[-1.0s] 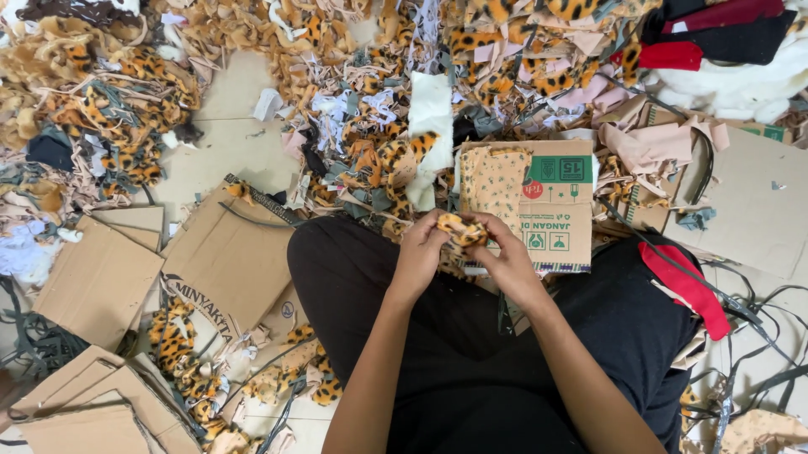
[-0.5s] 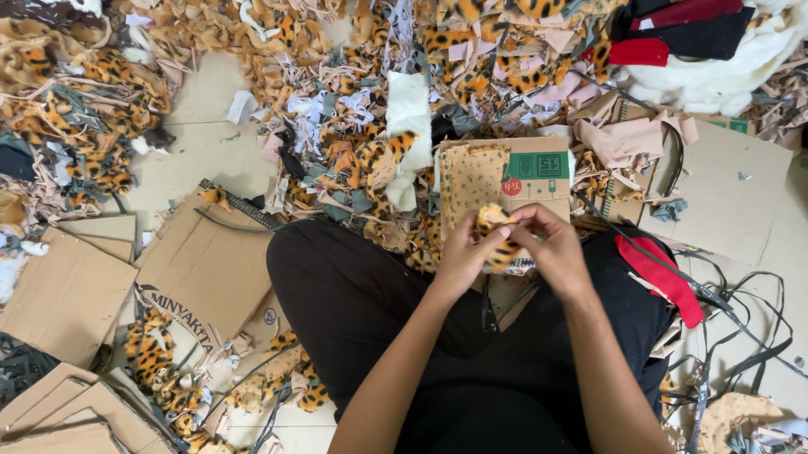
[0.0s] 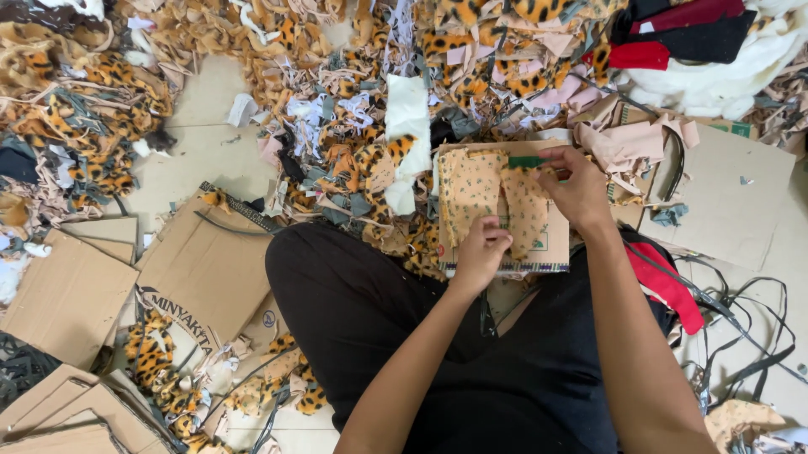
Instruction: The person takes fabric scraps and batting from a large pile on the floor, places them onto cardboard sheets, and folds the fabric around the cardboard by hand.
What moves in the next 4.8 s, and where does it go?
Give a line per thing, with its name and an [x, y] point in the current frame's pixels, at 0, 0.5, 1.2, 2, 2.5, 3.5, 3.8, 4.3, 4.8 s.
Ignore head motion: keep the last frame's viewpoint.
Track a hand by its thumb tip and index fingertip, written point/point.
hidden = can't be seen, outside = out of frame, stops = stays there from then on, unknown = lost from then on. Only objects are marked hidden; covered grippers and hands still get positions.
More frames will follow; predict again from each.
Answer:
leopard-print fabric scrap with tan spotted backing: [526, 208] [534, 203] [526, 196] [531, 210] [521, 215] [527, 182] [525, 180] [523, 180] [518, 182]
tan spotted rectangular fabric piece: [471, 187] [471, 187] [471, 187] [471, 187] [481, 202] [471, 187] [469, 186] stops
left hand: [509, 238]/[500, 220] [485, 216]/[486, 180] [449, 202]/[437, 181] [457, 198]/[441, 178] [475, 168]/[472, 165] [451, 187]/[437, 172] [446, 187]/[435, 168] [442, 185]/[429, 162] [444, 219]/[431, 196]
right hand: [532, 176]/[539, 156] [514, 221]/[514, 191] [542, 200]/[563, 175] [549, 205]/[569, 182] [529, 190]/[535, 183] [525, 196]/[528, 178] [508, 205]/[516, 185] [503, 201]/[512, 180] [513, 218]/[522, 191]

